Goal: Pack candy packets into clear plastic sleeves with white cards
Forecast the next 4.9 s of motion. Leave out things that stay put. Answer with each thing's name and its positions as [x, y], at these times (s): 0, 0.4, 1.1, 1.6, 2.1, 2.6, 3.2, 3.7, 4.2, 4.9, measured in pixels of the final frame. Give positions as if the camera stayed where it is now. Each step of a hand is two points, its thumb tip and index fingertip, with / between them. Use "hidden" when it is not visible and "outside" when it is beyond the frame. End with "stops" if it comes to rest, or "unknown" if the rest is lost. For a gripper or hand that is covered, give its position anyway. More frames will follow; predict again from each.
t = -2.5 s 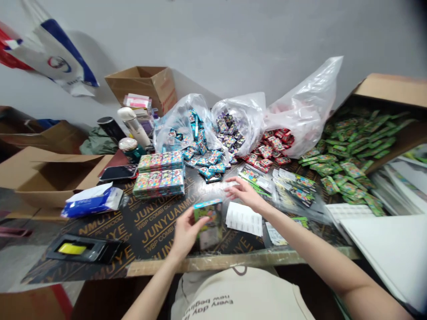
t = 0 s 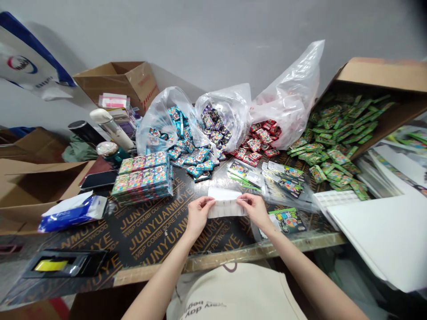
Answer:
white label sheet: [225, 204] [236, 230] [252, 220] stops
clear sleeve with printed card: [282, 222] [282, 222] [280, 212] [273, 220] stops
clear sleeve with printed card: hidden hidden hidden [284, 169] [255, 187] [204, 218] [204, 232] [206, 224] [215, 214] [214, 228]
left hand: [215, 202]/[215, 201] [222, 210]/[218, 212] [239, 207]/[234, 208] [238, 205]/[237, 198] [220, 202]/[221, 202] [204, 213]/[218, 207] [208, 219]/[216, 211] [203, 209]/[205, 214] [214, 224]/[214, 211] [210, 205]/[211, 201]
right hand: [237, 201]/[237, 201] [240, 203]/[241, 209] [277, 204]/[278, 201] [274, 173]/[280, 163] unknown

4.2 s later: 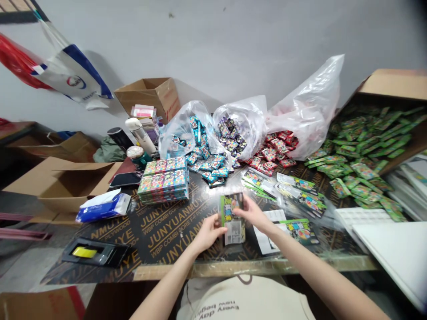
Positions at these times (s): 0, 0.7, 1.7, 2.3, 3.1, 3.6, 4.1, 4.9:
clear sleeve with printed card: [233, 219] [233, 231] [212, 209] [212, 233] [209, 223] [214, 216] [210, 221] [202, 221]
blue candy packet: hidden hidden [216, 181] [216, 192] [241, 213] [234, 212] hidden hidden
left hand: [232, 229]/[231, 216] [230, 209]/[231, 205] [192, 205]/[189, 202] [206, 201]/[208, 198] [219, 240]/[220, 208] [218, 231]/[215, 200] [216, 236]/[218, 208] [232, 198]/[231, 205]
right hand: [235, 211]/[234, 201] [241, 205]/[239, 201] [230, 207]/[228, 194] [225, 190]/[224, 190] [247, 226]/[241, 205] [239, 221]/[240, 195] [237, 166]/[238, 159] [233, 215]/[234, 188]

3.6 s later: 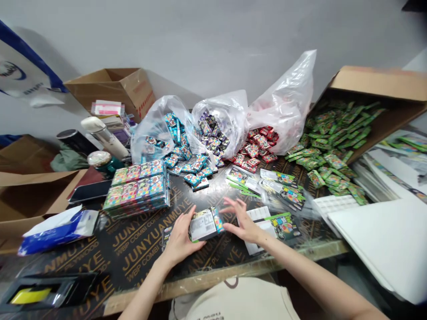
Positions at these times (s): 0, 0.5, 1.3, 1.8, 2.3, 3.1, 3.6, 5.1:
clear sleeve with printed card: [195, 228] [192, 232] [182, 235] [182, 235] [185, 230] [191, 229] [194, 224] [183, 237]
purple candy packet: hidden hidden [212, 206] [211, 215] [221, 209] [220, 219] hidden hidden
left hand: [202, 241]/[197, 208] [201, 245]/[201, 215] [214, 205]/[214, 211] [210, 213]/[215, 213] [208, 231]/[202, 207] [204, 240]/[202, 204] [208, 230]/[201, 199] [218, 217]/[221, 215]
right hand: [224, 229]/[223, 200] [220, 166]/[221, 159] [216, 223]/[216, 194] [218, 230]/[220, 192] [224, 222]/[218, 195] [226, 233]/[215, 203] [232, 188]/[231, 176] [214, 239]/[204, 210]

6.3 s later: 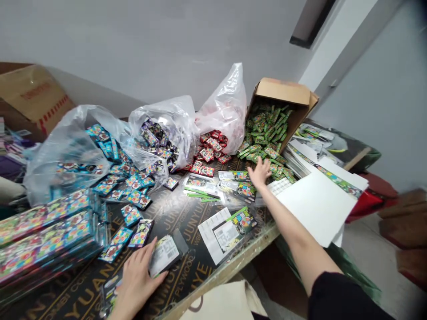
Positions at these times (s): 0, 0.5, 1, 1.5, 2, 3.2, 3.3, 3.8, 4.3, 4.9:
clear sleeve with printed card: [147, 269] [132, 286] [135, 282] [148, 278] [166, 281] [173, 285] [173, 286] [182, 270] [173, 280] [172, 284]
green candy packet: hidden [178, 226] [179, 240] hidden hidden hidden hidden hidden hidden hidden
left hand: [162, 266]/[156, 239] [173, 229]/[179, 226] [166, 279]/[158, 243] [161, 258]/[140, 237] [150, 247]/[155, 242] [168, 246]/[167, 248] [169, 249]/[168, 252] [169, 245]/[179, 238] [168, 246]/[169, 250] [172, 245]/[169, 246]
right hand: [247, 169]/[255, 160] [191, 227]/[192, 205] [184, 255]/[173, 228] [169, 235]/[178, 204] [176, 228]/[177, 211] [180, 237]/[181, 237] [181, 238]/[180, 240] [200, 227]/[201, 228] [196, 214]/[198, 217] [167, 238]/[169, 231]

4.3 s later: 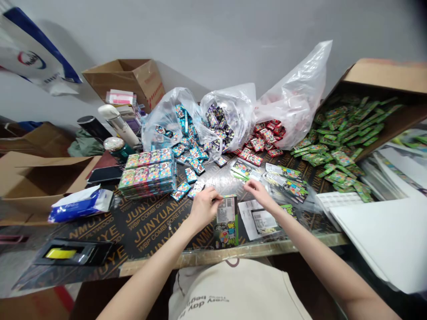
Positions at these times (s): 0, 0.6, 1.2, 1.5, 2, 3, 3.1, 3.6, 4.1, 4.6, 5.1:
clear sleeve with printed card: [226, 221] [226, 223] [198, 219] [193, 216] [217, 226] [214, 228] [215, 225] [144, 205] [161, 203] [155, 205] [156, 205]
clear sleeve with printed card: hidden hidden hidden hidden hidden hidden hidden hidden [286, 173] [279, 171] [205, 211]
left hand: [222, 200]/[222, 203] [225, 200]/[223, 200] [210, 238]/[218, 215] [214, 221]/[217, 207] [217, 205]/[219, 199] [219, 207]/[214, 203] [220, 214]/[216, 204] [161, 207]/[167, 194] [172, 209]/[176, 198] [165, 213]/[172, 201] [199, 192]/[212, 201]
right hand: [244, 188]/[244, 191] [222, 194]/[223, 190] [246, 202]/[246, 205] [250, 199]/[247, 198] [227, 201]/[225, 192] [213, 200]/[217, 195] [217, 196]/[218, 187] [234, 193]/[232, 189] [265, 175]/[273, 164] [282, 177]/[281, 176] [227, 223]/[212, 216]

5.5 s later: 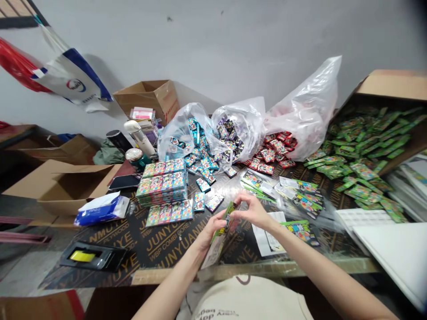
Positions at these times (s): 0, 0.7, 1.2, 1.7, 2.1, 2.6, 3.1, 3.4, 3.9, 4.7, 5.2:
clear sleeve with printed card: [170, 213] [170, 213] [170, 213] [170, 213] [170, 213] [170, 213] [168, 214] [150, 217] stops
clear sleeve with printed card: [219, 236] [222, 225] [227, 213] [229, 235] [231, 235] [231, 236] [219, 237] [207, 236] [203, 234] [204, 231] [207, 227]
blue candy packet: [199, 202] [199, 202] [199, 202] [199, 202] [199, 202] [199, 202] [199, 202] [194, 201] [204, 195] [233, 214] [229, 217]
left hand: [228, 223]/[234, 210] [220, 211]/[219, 222] [227, 225]/[227, 215] [222, 204]/[225, 204] [226, 210]/[225, 207] [226, 218]/[228, 217] [190, 222]/[194, 213] [195, 230]/[197, 220] [211, 217]/[208, 208] [215, 246]/[215, 211] [214, 241]/[210, 207]
right hand: [230, 215]/[233, 207] [227, 209]/[224, 206] [233, 217]/[231, 207] [240, 203]/[234, 203] [239, 208]/[235, 205] [242, 216]/[237, 212] [226, 237]/[218, 221] [204, 217]/[199, 196] [208, 207]/[207, 182] [236, 230]/[233, 207] [231, 241]/[230, 205]

